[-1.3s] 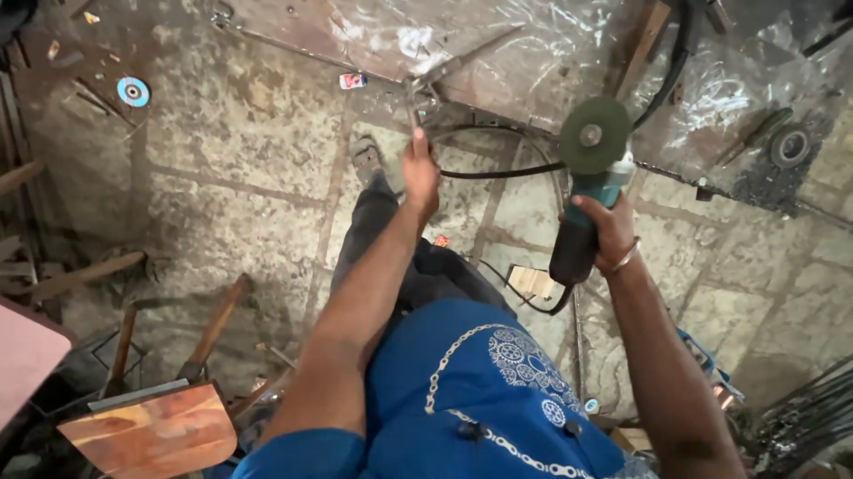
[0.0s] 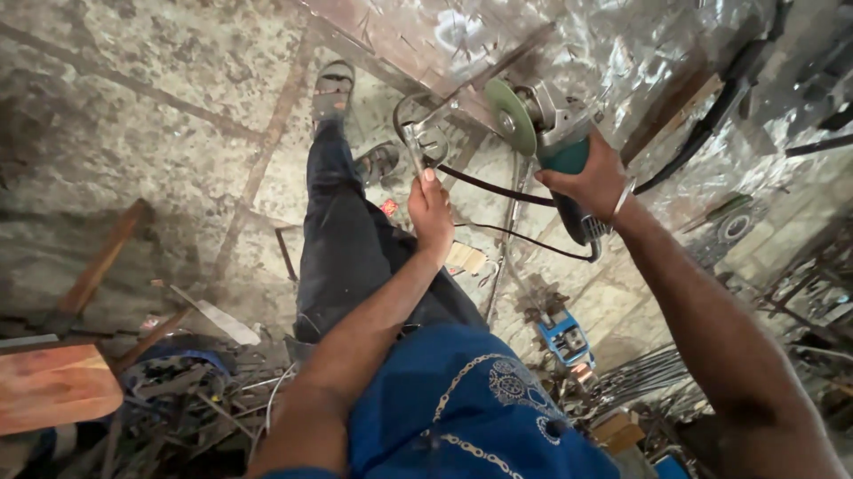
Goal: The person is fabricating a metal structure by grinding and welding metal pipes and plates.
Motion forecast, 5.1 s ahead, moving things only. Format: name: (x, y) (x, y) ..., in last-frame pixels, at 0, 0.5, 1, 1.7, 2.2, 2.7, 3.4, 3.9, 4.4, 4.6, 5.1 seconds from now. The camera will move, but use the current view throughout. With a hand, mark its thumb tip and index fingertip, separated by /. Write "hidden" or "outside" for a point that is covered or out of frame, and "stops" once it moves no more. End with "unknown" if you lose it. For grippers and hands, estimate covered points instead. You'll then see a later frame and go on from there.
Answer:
angle grinder with green disc: (557, 146) (560, 148) (566, 143) (566, 145) (573, 149) (578, 146) (588, 155) (587, 142) (594, 144) stops
L-shaped metal pipe workpiece: (424, 133) (430, 138) (437, 138) (443, 139) (449, 140) (455, 141) (462, 143) stops
left hand: (428, 174)/(438, 190) (433, 177)/(440, 193) (440, 176)/(447, 193) (445, 178)/(452, 195) (451, 178)/(457, 196) (457, 180)/(461, 200) (461, 182)/(466, 198) (465, 182)/(469, 199) stops
right hand: (540, 177)/(568, 130) (544, 178)/(572, 131) (549, 177)/(578, 134) (551, 180)/(581, 139) (556, 181)/(583, 133) (559, 180)/(590, 141) (566, 187)/(599, 146) (566, 179)/(596, 133) (572, 180)/(597, 148) (576, 181)/(603, 148) (578, 178)/(609, 134)

